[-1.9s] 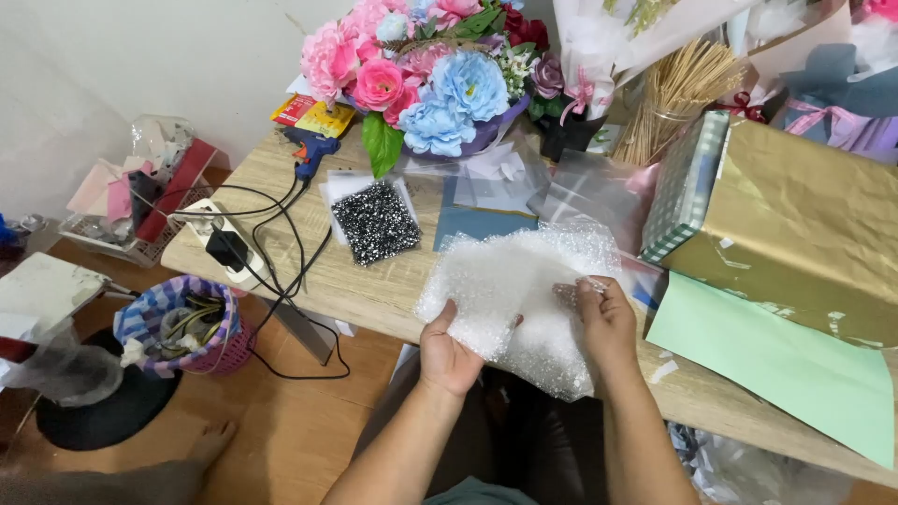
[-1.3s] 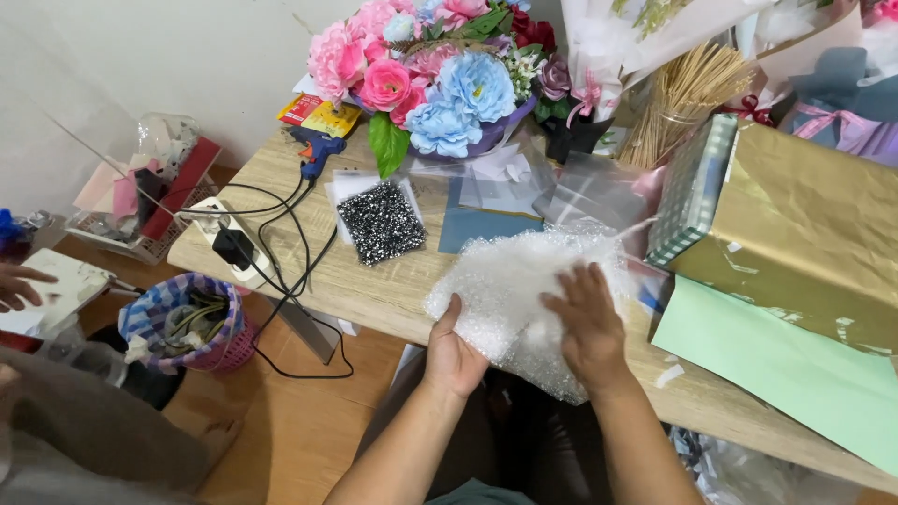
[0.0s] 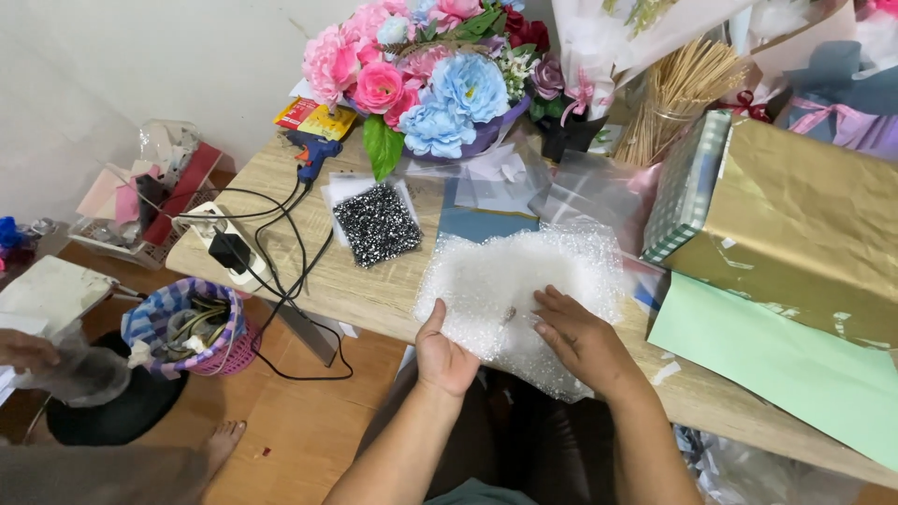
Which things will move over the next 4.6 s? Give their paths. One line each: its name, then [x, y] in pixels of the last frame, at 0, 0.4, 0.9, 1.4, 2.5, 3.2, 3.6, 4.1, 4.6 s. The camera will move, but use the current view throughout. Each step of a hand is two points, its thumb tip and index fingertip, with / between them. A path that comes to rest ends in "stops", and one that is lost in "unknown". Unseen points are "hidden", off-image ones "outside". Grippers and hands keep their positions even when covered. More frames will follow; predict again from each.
bubble wrap square: hidden hidden [663, 248] [486, 292] hidden hidden hidden hidden hidden
bubble wrap square: hidden hidden hidden hidden hidden hidden hidden [562, 294] [689, 275]
left hand: [439, 295]/[466, 284] [439, 293]/[471, 281] [447, 292]/[472, 283] [413, 287]/[464, 274] [441, 296]/[463, 284] [440, 295]/[463, 284] [440, 296]/[464, 285] [442, 293]/[469, 280] [451, 297]/[468, 284]
right hand: [533, 326]/[530, 313] [559, 313]/[549, 291] [683, 291]/[678, 284] [503, 316]/[482, 312] [524, 367]/[525, 321] [541, 333]/[532, 320] [518, 347]/[527, 323] [565, 319]/[562, 310] [706, 299]/[728, 308]

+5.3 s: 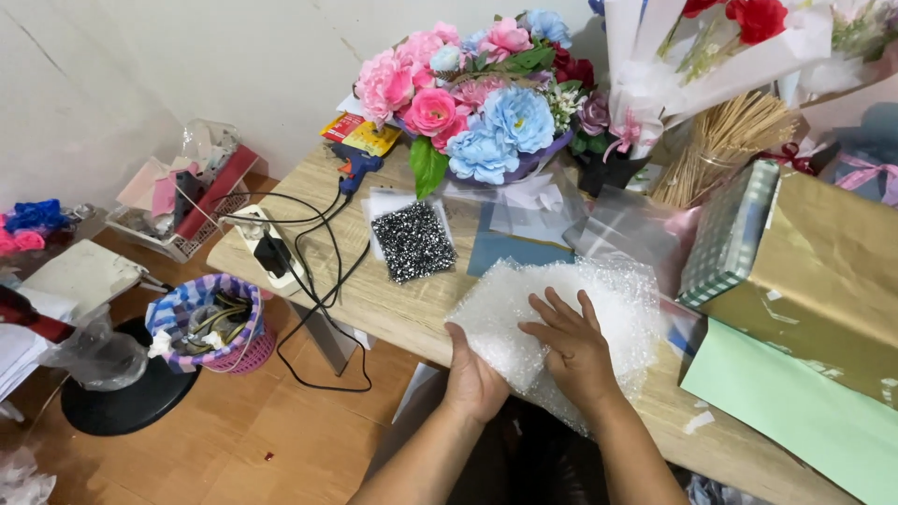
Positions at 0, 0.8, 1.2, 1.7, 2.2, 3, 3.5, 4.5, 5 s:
stack of bubble wrap squares: [508, 320] [501, 320] [500, 320] [500, 320] [500, 318] [508, 313] [491, 306] [508, 315] [515, 309]
bubble wrap square: hidden hidden hidden hidden [650, 368] [512, 313] hidden hidden hidden
bubble wrap square: hidden hidden hidden hidden hidden hidden hidden [650, 289] [530, 303]
left hand: [446, 322]/[500, 303] [485, 316]/[505, 307] [479, 323]/[501, 311] [476, 324]/[501, 311] [478, 321]/[500, 311] [470, 314]/[503, 308] [472, 308]/[490, 297] [493, 317]/[506, 308] [482, 302]/[512, 299]
right hand: [557, 344]/[521, 327] [580, 327]/[589, 299] [583, 387]/[579, 371] [568, 394]/[569, 383] [682, 351]/[683, 350] [529, 345]/[505, 346] [564, 384]/[559, 351] [693, 320]/[686, 321] [548, 344]/[541, 335]

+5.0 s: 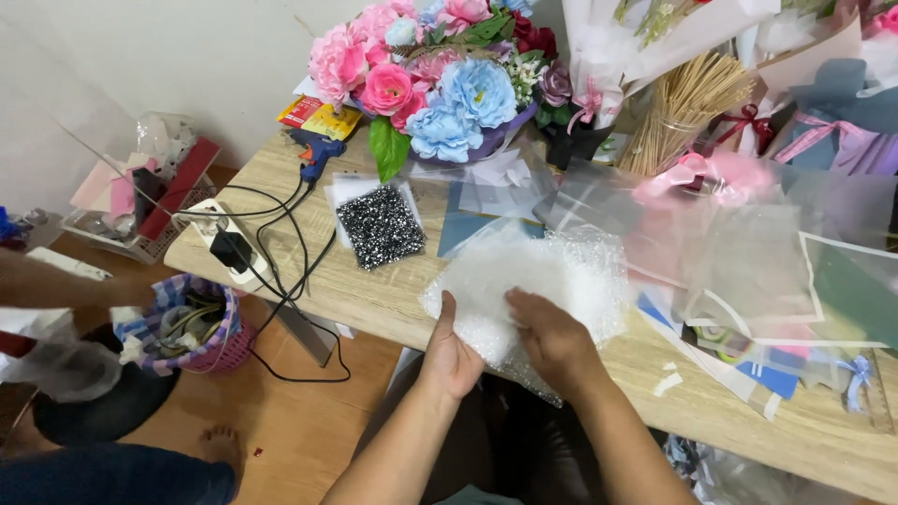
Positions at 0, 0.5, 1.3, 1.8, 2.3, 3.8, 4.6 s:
bubble wrap square: hidden hidden hidden [594, 294] [625, 284] hidden hidden
left hand: [450, 283]/[481, 277] [474, 299]/[482, 287] [452, 290]/[471, 276] [467, 289]/[483, 276] [481, 295]/[493, 287] [475, 293]/[488, 301] [458, 287]/[481, 279]
right hand: [518, 320]/[511, 311] [498, 351]/[500, 325] [551, 348]/[551, 311] [618, 305]/[612, 306] [645, 292]/[669, 268] [485, 343]/[472, 311] [583, 353]/[576, 323]

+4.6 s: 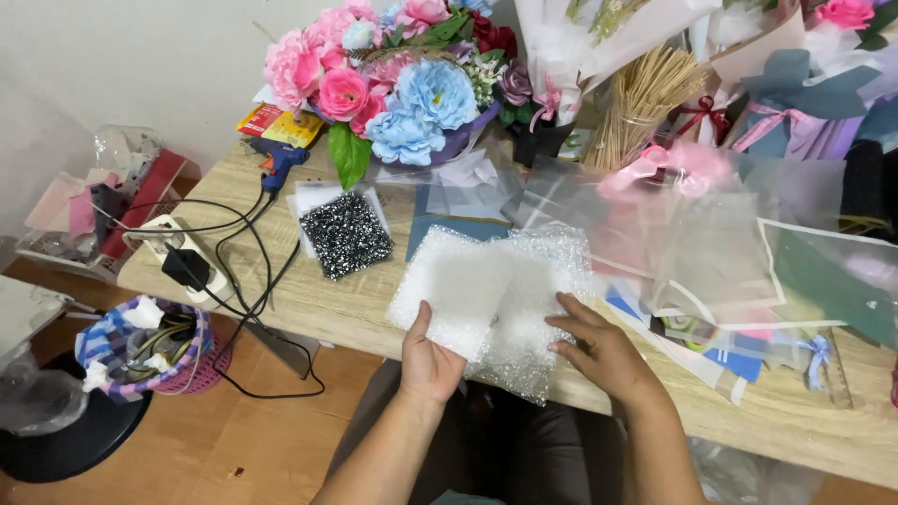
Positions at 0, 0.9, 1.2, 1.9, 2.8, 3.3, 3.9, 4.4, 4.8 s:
stack of bubble wrap squares: [449, 292] [449, 291] [454, 293] [462, 296] [463, 293] [457, 294] [445, 286] [433, 282] [440, 285]
bubble wrap square: hidden [629, 289] [610, 304] [497, 278] hidden hidden hidden hidden hidden
left hand: [424, 293]/[448, 283] [429, 301]/[451, 292] [435, 299]/[455, 289] [447, 296]/[464, 284] [450, 298]/[458, 290] [444, 299]/[454, 290] [420, 299]/[445, 280] [424, 312]/[424, 312] [426, 316]/[424, 308]
right hand: [553, 351]/[545, 322] [647, 306]/[659, 295] [621, 311]/[641, 288] [475, 284]/[487, 239] [496, 297]/[525, 237] [540, 327]/[546, 281] [516, 351]/[517, 319] [502, 360]/[498, 326] [531, 312]/[522, 308]

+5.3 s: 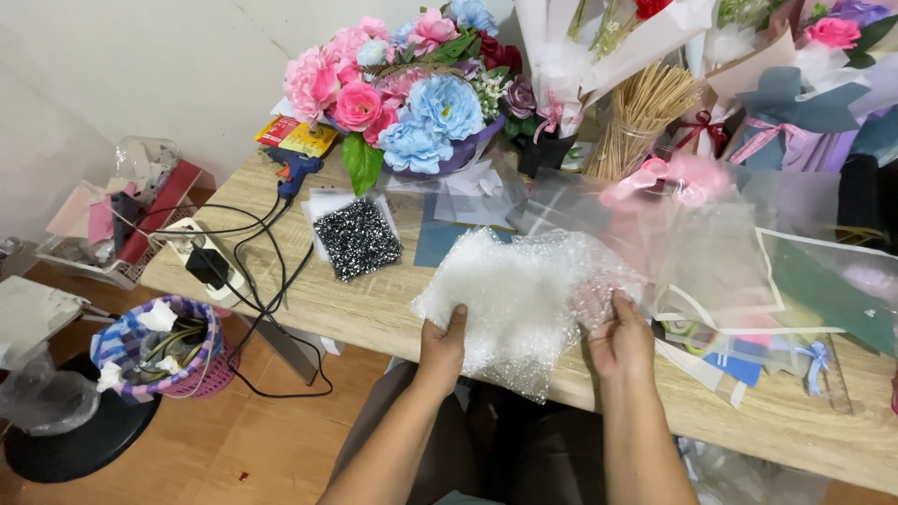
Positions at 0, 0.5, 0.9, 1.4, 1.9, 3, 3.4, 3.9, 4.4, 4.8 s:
stack of bubble wrap squares: [474, 295] [477, 292] [473, 295] [457, 287] [447, 286] [454, 288] [453, 289] [453, 289] [445, 284] [441, 283]
bubble wrap square: [603, 281] [488, 282] hidden hidden hidden hidden hidden hidden hidden hidden
bubble wrap square: hidden hidden hidden hidden hidden [605, 249] [458, 288] hidden hidden hidden
left hand: [459, 320]/[452, 311] [465, 306]/[459, 287] [438, 299]/[446, 287] [436, 301]/[440, 296] [425, 291]/[445, 283] [436, 298]/[443, 287] [439, 295]/[446, 283] [435, 295]/[443, 282] stops
right hand: [619, 294]/[617, 294] [504, 307]/[498, 281] [506, 321]/[475, 307] [529, 310]/[538, 276] [528, 331]/[524, 314] [624, 272]/[635, 259] [492, 305]/[484, 304] [490, 279]/[486, 288] [522, 326]/[524, 276] [507, 324]/[517, 297]

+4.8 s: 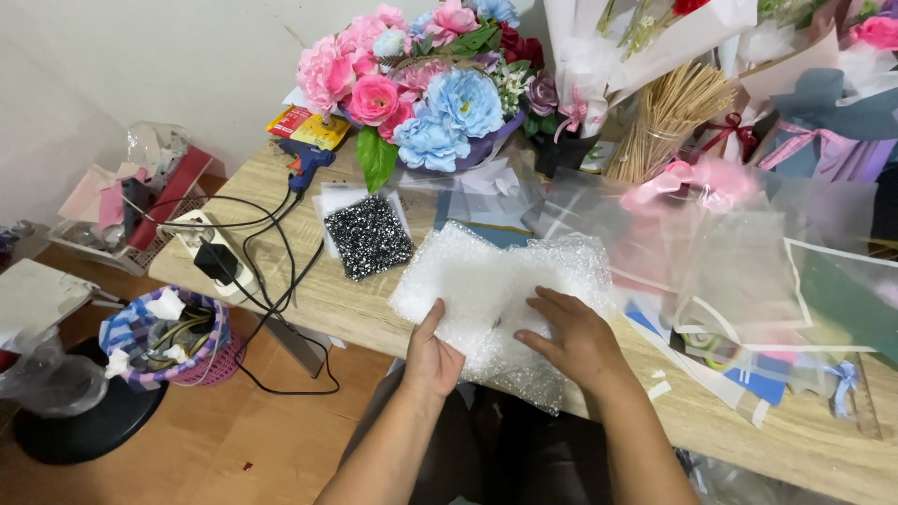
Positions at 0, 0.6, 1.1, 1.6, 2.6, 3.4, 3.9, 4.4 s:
stack of bubble wrap squares: [452, 288] [453, 289] [462, 294] [449, 288] [448, 287] [482, 286] [482, 293] [478, 296]
bubble wrap square: hidden [596, 270] [510, 286] hidden hidden hidden hidden hidden
bubble wrap square: hidden hidden hidden hidden hidden hidden [565, 293] [629, 281]
left hand: [442, 296]/[450, 285] [444, 302]/[452, 292] [453, 300]/[459, 286] [431, 292]/[446, 281] [426, 305]/[447, 293] [461, 295]/[481, 281] stops
right hand: [519, 332]/[530, 304] [622, 280]/[619, 282] [513, 313]/[498, 313] [516, 311]/[527, 275] [533, 312]/[537, 302] [532, 324]/[533, 327] [550, 308]/[549, 311] [657, 297]/[654, 294]

